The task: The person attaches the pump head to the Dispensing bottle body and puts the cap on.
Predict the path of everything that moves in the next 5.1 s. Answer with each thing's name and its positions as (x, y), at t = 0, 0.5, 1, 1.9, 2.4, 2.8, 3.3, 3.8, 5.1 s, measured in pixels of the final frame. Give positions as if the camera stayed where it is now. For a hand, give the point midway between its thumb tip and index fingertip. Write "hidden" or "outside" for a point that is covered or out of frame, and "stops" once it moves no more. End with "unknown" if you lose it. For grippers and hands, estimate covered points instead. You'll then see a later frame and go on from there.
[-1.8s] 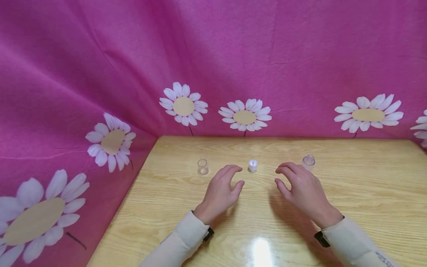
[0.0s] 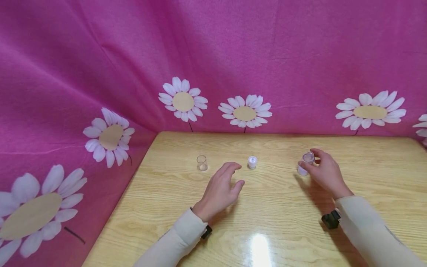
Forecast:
clear dispensing bottle body: (306, 163) (305, 163) (305, 163) (305, 162) (295, 162) (287, 163) (277, 172) stops
left hand: (244, 172) (242, 174) (242, 174) (240, 174) (239, 174) (238, 175) (238, 175) (237, 173) (247, 159)
right hand: (303, 155) (300, 157) (299, 159) (301, 159) (289, 157) (280, 158) (273, 171) stops

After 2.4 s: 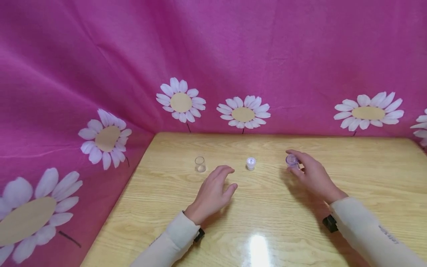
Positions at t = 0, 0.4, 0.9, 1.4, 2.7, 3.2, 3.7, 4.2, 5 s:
clear dispensing bottle body: (294, 163) (286, 165) (275, 174) (274, 175) (275, 176) (273, 176) (275, 176) (276, 175) (268, 170)
white pump head: (251, 163) (251, 163) (251, 163) (251, 163) (251, 163) (250, 162) (251, 162) (249, 162) (233, 163)
left hand: (237, 175) (236, 176) (236, 176) (236, 174) (245, 160) (252, 160) (254, 162) (252, 162) (237, 163)
right hand: (287, 158) (279, 159) (271, 172) (269, 173) (270, 175) (269, 174) (271, 174) (272, 173) (263, 169)

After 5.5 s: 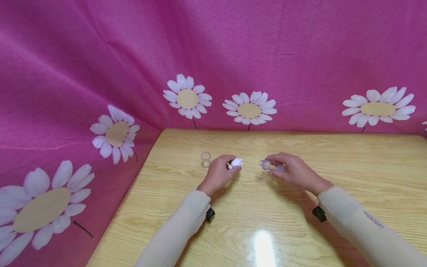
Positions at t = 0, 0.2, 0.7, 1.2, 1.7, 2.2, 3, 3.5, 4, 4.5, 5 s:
white pump head: (236, 162) (236, 161) (244, 161) (252, 163) (255, 163) stops
left hand: (241, 162) (241, 160) (249, 161) (257, 163) (261, 161) (259, 162) (260, 159) (258, 162) (259, 161) (259, 158) (256, 163)

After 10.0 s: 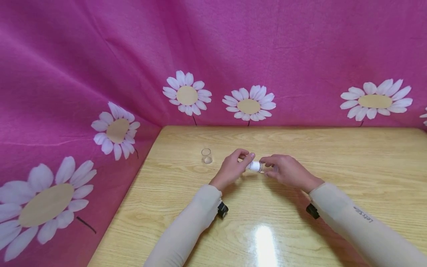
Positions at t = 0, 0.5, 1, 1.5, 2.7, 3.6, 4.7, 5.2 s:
clear dispensing bottle body: (268, 168) (268, 169) (268, 168) (268, 169) (266, 169) (267, 169) (260, 158) (255, 153)
white pump head: (254, 166) (254, 166) (255, 166) (253, 166) (252, 167) (254, 167) (252, 144) (254, 138)
left hand: (253, 153) (253, 161) (253, 165) (254, 165) (250, 165) (254, 165) (241, 161) (240, 162)
right hand: (262, 167) (262, 166) (262, 167) (262, 166) (260, 167) (262, 168) (258, 153) (253, 147)

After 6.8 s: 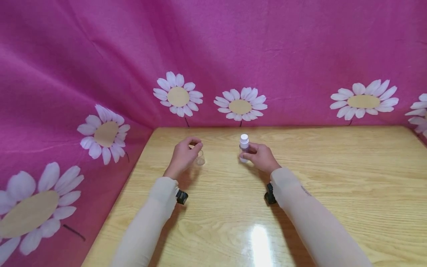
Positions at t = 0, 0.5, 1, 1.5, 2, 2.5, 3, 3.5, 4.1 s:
clear plastic cap: (199, 157) (199, 157) (199, 157) (199, 155) (202, 154) (209, 148) (216, 145) (223, 145) (218, 139)
left hand: (205, 142) (197, 143) (201, 154) (205, 157) (207, 155) (216, 149) (223, 147) (226, 147) (223, 138)

